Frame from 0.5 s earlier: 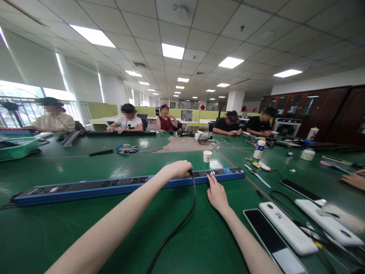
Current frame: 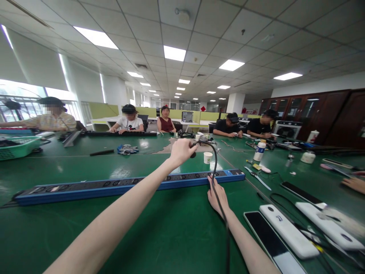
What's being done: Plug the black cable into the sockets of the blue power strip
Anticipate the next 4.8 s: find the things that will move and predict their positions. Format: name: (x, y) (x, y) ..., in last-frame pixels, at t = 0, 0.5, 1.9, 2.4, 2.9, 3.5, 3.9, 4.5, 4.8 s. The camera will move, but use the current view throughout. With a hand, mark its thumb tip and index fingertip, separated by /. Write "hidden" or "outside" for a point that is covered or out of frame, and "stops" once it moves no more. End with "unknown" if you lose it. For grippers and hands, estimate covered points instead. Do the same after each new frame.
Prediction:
black power cable with plug: (215, 190) (209, 203) (214, 207) (214, 207) (214, 207) (207, 204) (203, 203) (220, 204) (218, 206)
left hand: (197, 146)/(191, 149) (194, 165)/(189, 164) (192, 167)/(189, 165) (193, 166)/(189, 168) (178, 183)/(180, 175) (175, 188)/(178, 175) stops
right hand: (213, 191)/(209, 177) (214, 191)/(209, 177) (213, 191)/(209, 177) (213, 190)/(209, 177) (215, 189)/(208, 177) (186, 169)/(188, 166) (192, 160)/(193, 157) (220, 158)/(221, 159) (219, 163)/(215, 159)

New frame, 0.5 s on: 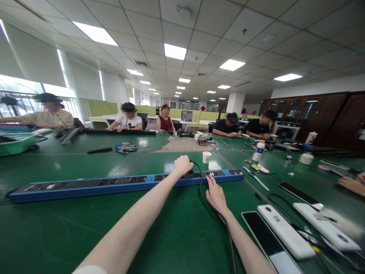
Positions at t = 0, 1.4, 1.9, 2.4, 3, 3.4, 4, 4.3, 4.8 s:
black power cable with plug: (208, 202) (212, 207) (212, 207) (212, 207) (205, 204) (201, 202) (218, 204) (216, 207) (182, 202)
left hand: (192, 165)/(188, 164) (191, 166)/(187, 165) (192, 166)/(188, 167) (177, 182)/(178, 175) (173, 188)/(176, 174) stops
right hand: (212, 191)/(207, 177) (212, 191)/(208, 176) (211, 190)/(208, 176) (213, 189)/(207, 177) (185, 169)/(186, 165) (191, 160)/(192, 157) (219, 157)/(220, 159) (218, 163)/(213, 159) (206, 155)/(211, 158)

